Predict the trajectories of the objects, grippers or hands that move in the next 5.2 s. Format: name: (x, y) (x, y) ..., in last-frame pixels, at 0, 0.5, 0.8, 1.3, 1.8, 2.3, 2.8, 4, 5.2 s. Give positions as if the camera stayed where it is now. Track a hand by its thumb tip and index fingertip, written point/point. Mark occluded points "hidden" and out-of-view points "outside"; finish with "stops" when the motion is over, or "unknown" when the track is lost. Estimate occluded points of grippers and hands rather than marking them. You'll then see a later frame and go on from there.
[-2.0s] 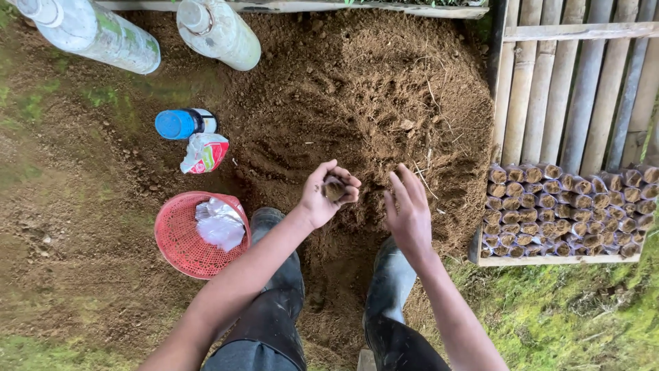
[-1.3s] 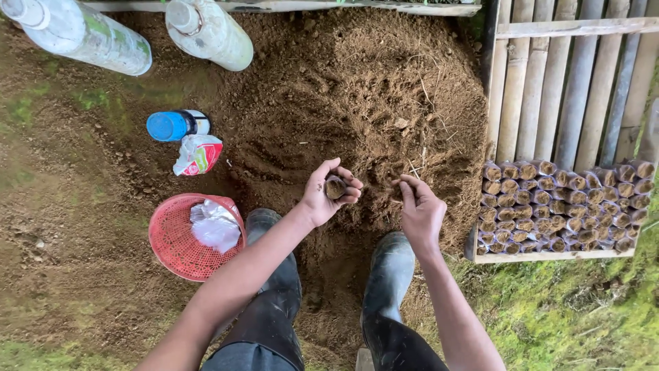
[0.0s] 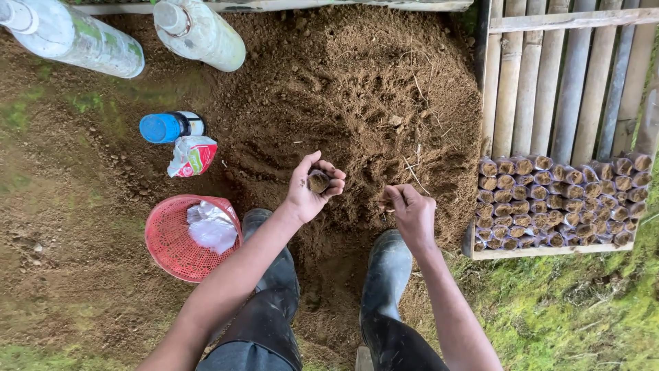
small soil-filled plastic seedling bag: (318, 181) (318, 182) (329, 188) (343, 196) (344, 199) (345, 199) (345, 199) (322, 183) (337, 202)
left hand: (318, 152)/(333, 169) (318, 152)/(334, 168) (329, 158)/(345, 173) (351, 167)/(363, 180) (357, 171)/(367, 187) (354, 170)/(364, 186) (356, 173)/(364, 188) (325, 155)/(338, 167) (345, 173)/(365, 183)
right hand: (386, 189)/(383, 197) (374, 200)/(364, 195) (404, 186)/(400, 178) (366, 205)/(374, 189) (339, 233)/(343, 196) (337, 234)/(344, 194) (340, 230)/(347, 192) (382, 196)/(381, 191) (353, 209)/(353, 207)

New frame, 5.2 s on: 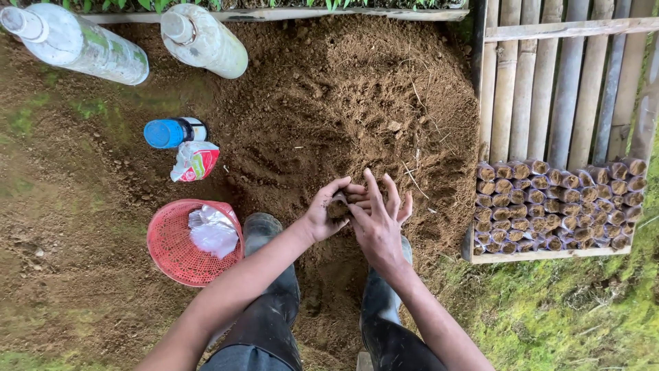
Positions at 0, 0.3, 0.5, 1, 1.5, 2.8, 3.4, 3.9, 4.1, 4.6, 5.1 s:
left hand: (345, 178)/(365, 188) (343, 172)/(361, 184) (347, 176)/(363, 187) (346, 175)/(361, 187) (342, 172)/(359, 185) (346, 171)/(363, 186) (350, 168)/(357, 188) (349, 168)/(355, 185) (346, 165)/(348, 182) (351, 167)/(357, 181) (352, 169)/(366, 183)
right hand: (352, 214)/(352, 211) (363, 208)/(365, 204) (340, 213)/(347, 202) (336, 230)/(346, 203) (349, 228)/(369, 197) (333, 238)/(345, 196) (332, 232)/(343, 192) (329, 240)/(334, 197) (330, 240)/(336, 199) (336, 238)/(349, 195) (337, 239)/(344, 195)

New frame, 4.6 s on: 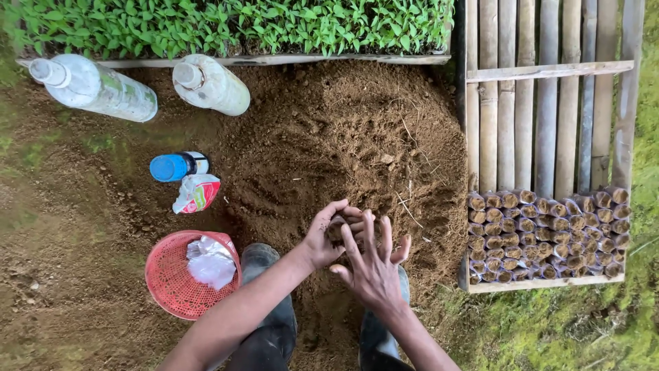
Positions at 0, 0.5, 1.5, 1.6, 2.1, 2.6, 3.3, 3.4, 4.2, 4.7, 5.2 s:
small soil-filled plastic seedling bag: (336, 231) (335, 231) (343, 227) (343, 227) (374, 230) (399, 231) (558, 188) (549, 187) (545, 192) (549, 193) (567, 200)
left hand: (347, 199)/(354, 213) (348, 202)/(362, 214) (347, 199)/(374, 201) (346, 200)/(372, 203) (341, 199)/(336, 229) (355, 228)/(347, 228) (349, 245)/(347, 210) (347, 246)/(349, 210) (348, 245)/(348, 210) (352, 248)/(353, 210) (353, 248)/(354, 211)
right hand: (334, 268)/(346, 226) (335, 270)/(341, 226) (338, 240)/(336, 218) (336, 239)/(336, 218) (362, 238)/(366, 217) (387, 233)/(391, 218) (541, 191)/(558, 179) (536, 187)/(551, 175) (538, 187)/(537, 181) (540, 187)/(539, 183) (581, 183)/(580, 176)

